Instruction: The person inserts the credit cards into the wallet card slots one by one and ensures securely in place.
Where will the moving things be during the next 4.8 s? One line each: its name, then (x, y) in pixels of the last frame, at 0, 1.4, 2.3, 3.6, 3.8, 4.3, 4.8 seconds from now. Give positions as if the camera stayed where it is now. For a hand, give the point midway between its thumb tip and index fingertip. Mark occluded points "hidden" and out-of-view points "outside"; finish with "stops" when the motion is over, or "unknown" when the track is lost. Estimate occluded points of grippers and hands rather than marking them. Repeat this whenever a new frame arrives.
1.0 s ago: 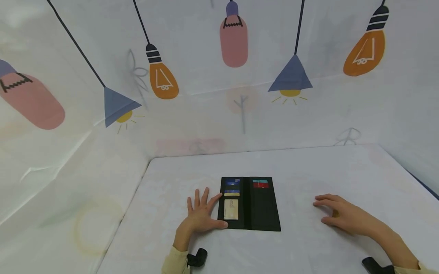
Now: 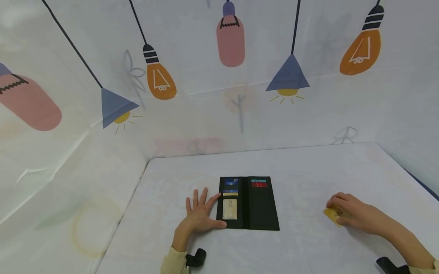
gold credit card: (334, 215) (318, 201) (312, 185) (283, 174) (276, 174) (265, 174) (261, 178)
right hand: (334, 219) (318, 200) (312, 180) (288, 170) (282, 170) (271, 170) (266, 174)

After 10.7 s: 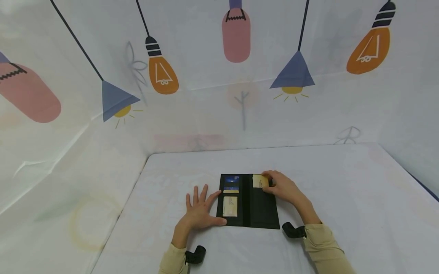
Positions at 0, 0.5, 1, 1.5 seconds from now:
right hand: (265, 183) (264, 188) (265, 193) unknown

